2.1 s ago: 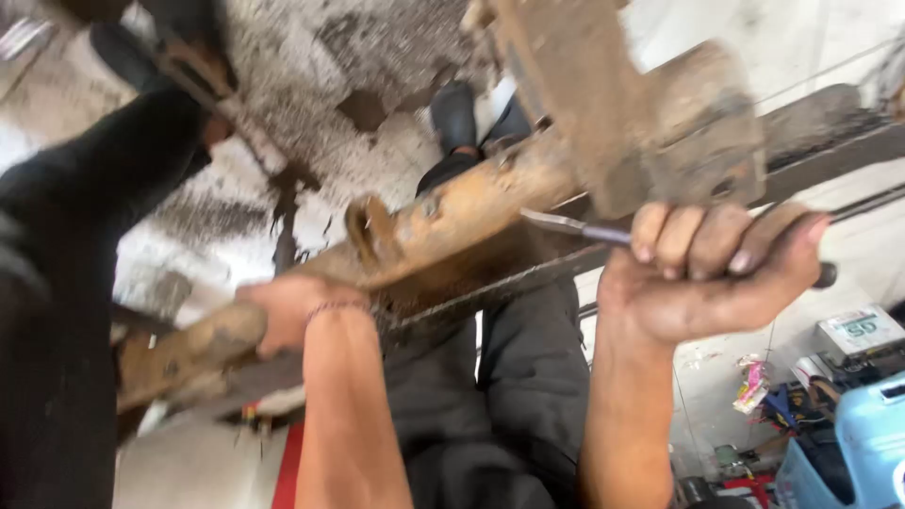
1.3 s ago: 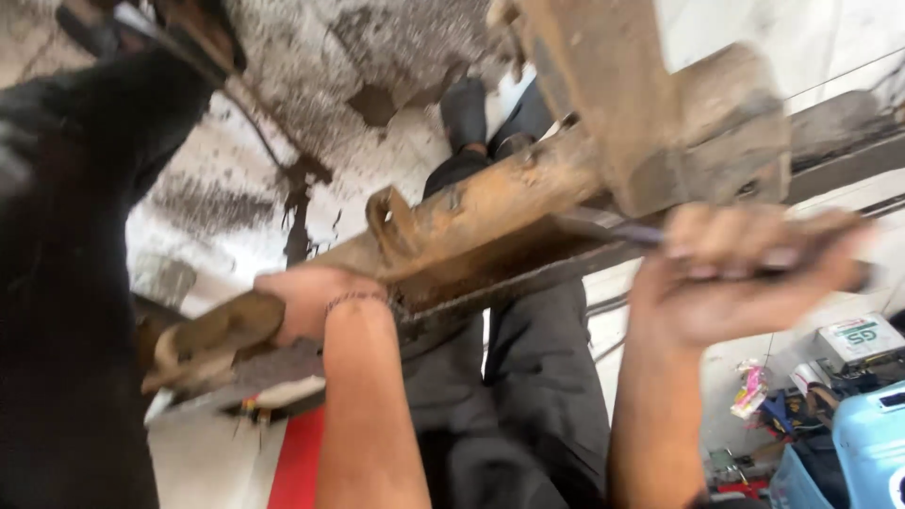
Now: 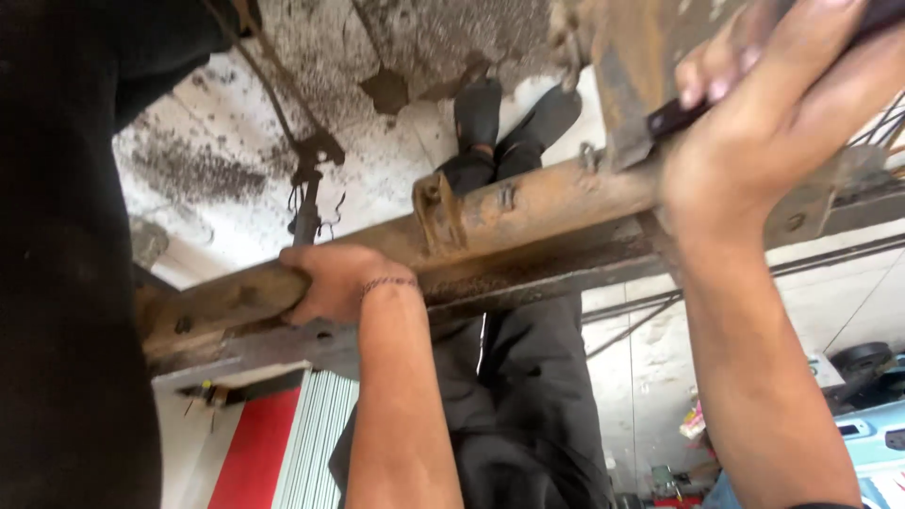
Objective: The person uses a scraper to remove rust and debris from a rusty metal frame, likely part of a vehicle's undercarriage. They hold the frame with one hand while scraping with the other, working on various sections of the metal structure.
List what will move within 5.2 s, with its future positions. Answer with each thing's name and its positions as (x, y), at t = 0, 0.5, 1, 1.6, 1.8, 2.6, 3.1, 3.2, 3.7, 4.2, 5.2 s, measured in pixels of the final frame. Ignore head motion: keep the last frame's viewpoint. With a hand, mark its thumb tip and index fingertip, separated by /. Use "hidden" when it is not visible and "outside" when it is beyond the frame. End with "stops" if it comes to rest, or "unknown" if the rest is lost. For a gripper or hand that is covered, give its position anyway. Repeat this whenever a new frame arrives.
metal scraper with dark brown handle: (707, 99) (736, 126) (715, 224) (747, 246) (694, 217) (719, 202) (745, 214) (716, 210) (737, 178) (687, 151) (761, 207)
left hand: (279, 250)/(285, 312) (286, 259)/(300, 314) (285, 259)/(290, 317) (286, 260)/(288, 318) (278, 261)/(285, 313) (277, 270)/(295, 331) (287, 268)/(299, 329) (288, 254)/(296, 312) (288, 262)/(303, 317) (295, 264)/(304, 324) (299, 254)/(307, 313)
right hand: (823, 24)/(762, 65) (803, 91)/(767, 102) (746, 281)/(793, 243) outside/(844, 324) (868, 356)/(746, 266) (895, 332)/(795, 252) (787, 274)/(697, 209) (774, 309)/(689, 232) outside/(808, 191) (815, 132)/(720, 160) outside/(829, 230)

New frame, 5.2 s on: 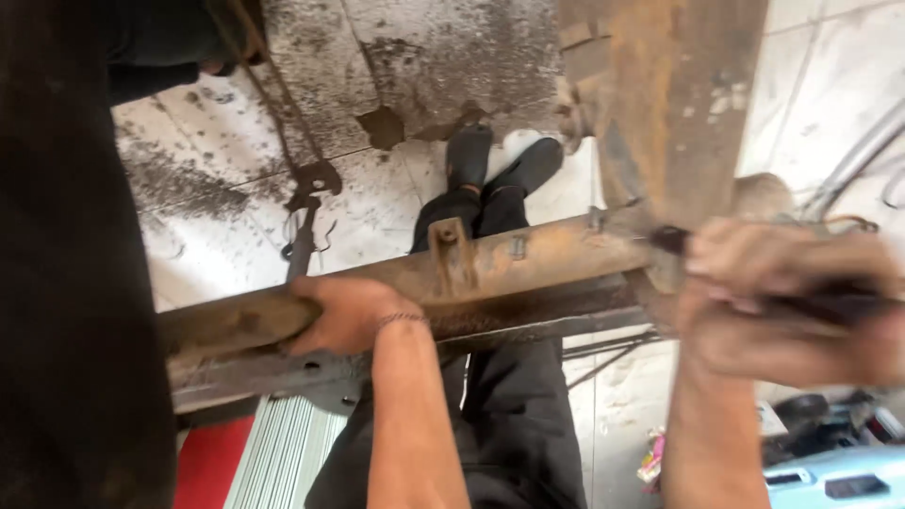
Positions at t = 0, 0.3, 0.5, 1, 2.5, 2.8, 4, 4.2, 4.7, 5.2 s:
metal scraper with dark brown handle: (728, 266) (709, 253) (718, 260) (730, 250) (694, 296) (676, 254) (646, 221) (642, 215) (636, 281) (543, 264)
right hand: outside/(785, 291) (894, 285)/(792, 254) (879, 339)/(788, 279) (809, 304)/(799, 315) (845, 410)/(782, 364) (827, 347)/(746, 290) (841, 229)/(704, 239) (804, 187)/(695, 233) (674, 283)/(599, 278) (623, 287)/(558, 279)

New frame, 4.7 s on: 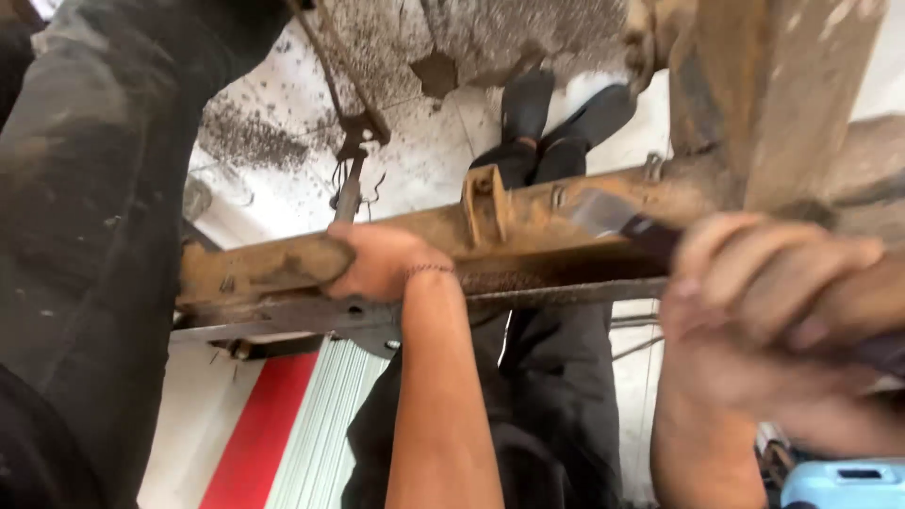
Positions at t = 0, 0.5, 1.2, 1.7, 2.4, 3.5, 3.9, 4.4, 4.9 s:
metal scraper with dark brown handle: (686, 252) (580, 227) (522, 174) (626, 128) (568, 122) (551, 121) (556, 115) (697, 332) (611, 350)
right hand: (730, 254)/(643, 248) (667, 254)/(596, 246) (596, 101)/(555, 141) (728, 28)/(631, 124) outside/(604, 70) outside/(590, 48) outside/(591, 62) (720, 392)/(658, 409) (679, 417)/(632, 428)

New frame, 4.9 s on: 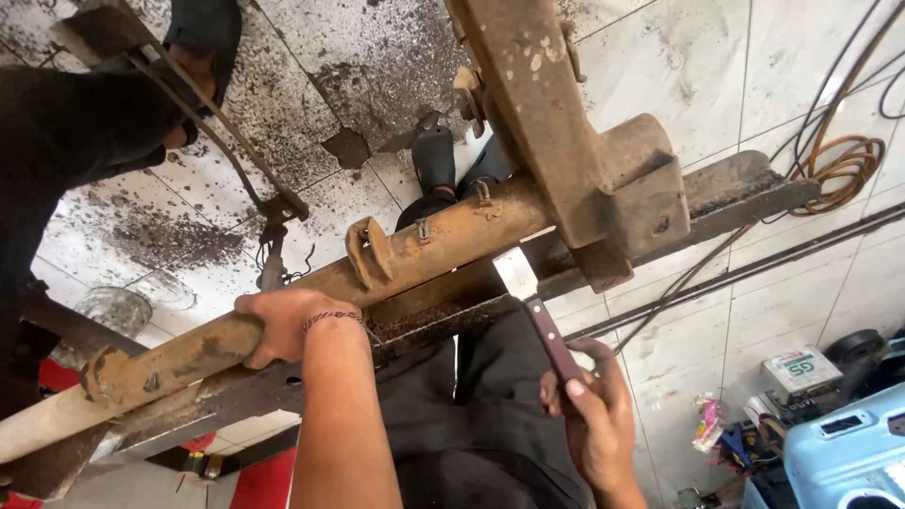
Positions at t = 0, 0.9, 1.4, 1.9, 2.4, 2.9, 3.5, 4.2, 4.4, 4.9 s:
metal scraper with dark brown handle: (544, 325) (478, 303) (490, 279) (457, 322) (493, 273) (500, 284) (586, 272) (595, 231) (637, 267) (586, 149)
right hand: (616, 366)/(582, 390) (481, 326)/(436, 349) (491, 295)/(445, 314) (488, 308)/(439, 345) (491, 279)/(459, 300) (488, 274)/(472, 280) (592, 308)/(589, 286) (607, 271)/(620, 217) (615, 307)/(625, 250) (608, 220)/(607, 138)

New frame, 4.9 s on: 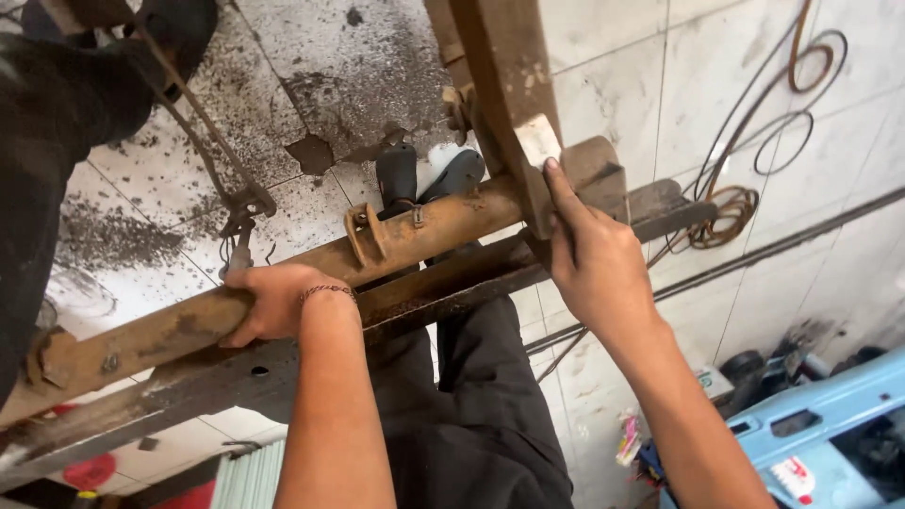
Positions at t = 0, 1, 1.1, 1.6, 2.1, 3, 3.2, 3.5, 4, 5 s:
metal scraper with dark brown handle: (553, 181) (542, 126) (558, 164) (549, 131) (546, 66) (546, 76) outside outside outside (564, 69)
left hand: (220, 271)/(210, 344) (205, 246)/(180, 318) (206, 246)/(184, 319) (223, 254)/(217, 323) (247, 262)/(246, 328) (240, 261)/(241, 334) (238, 267)/(232, 342) (227, 269)/(221, 346) (231, 267)/(237, 343) (243, 271)/(239, 347)
right hand: (568, 236)/(568, 174) (572, 168)/(591, 91) (582, 183)/(601, 106) (575, 134)/(582, 46) (558, 78)/outside outside (530, 0)/outside outside outside (564, 106)/(547, 28)

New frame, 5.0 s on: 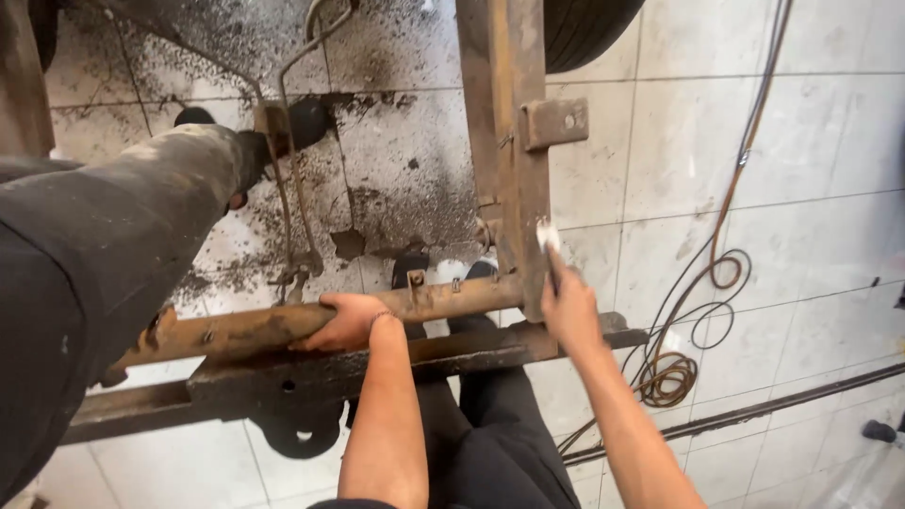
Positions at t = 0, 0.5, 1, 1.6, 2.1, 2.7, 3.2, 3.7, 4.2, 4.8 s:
metal scraper with dark brown handle: (553, 260) (525, 291) (524, 238) (545, 279) (564, 282) (537, 280) (563, 310) (526, 359) (544, 338) (538, 341)
left hand: (319, 299)/(288, 349) (278, 283)/(249, 329) (393, 298)/(383, 287) (433, 207)/(430, 212) (450, 209)/(449, 220) (453, 211)/(442, 214) (451, 210)/(433, 212) (449, 200)/(437, 206) (450, 196)/(436, 199) (455, 190)/(444, 200)
right hand: (549, 276)/(550, 241) (532, 313)/(520, 275) (520, 246)/(518, 217) (554, 291)/(545, 271) (574, 295)/(556, 270) (569, 278)/(528, 278) (569, 319)/(562, 305) (542, 373)/(529, 360) (553, 348)/(540, 330) (549, 351)/(536, 337)

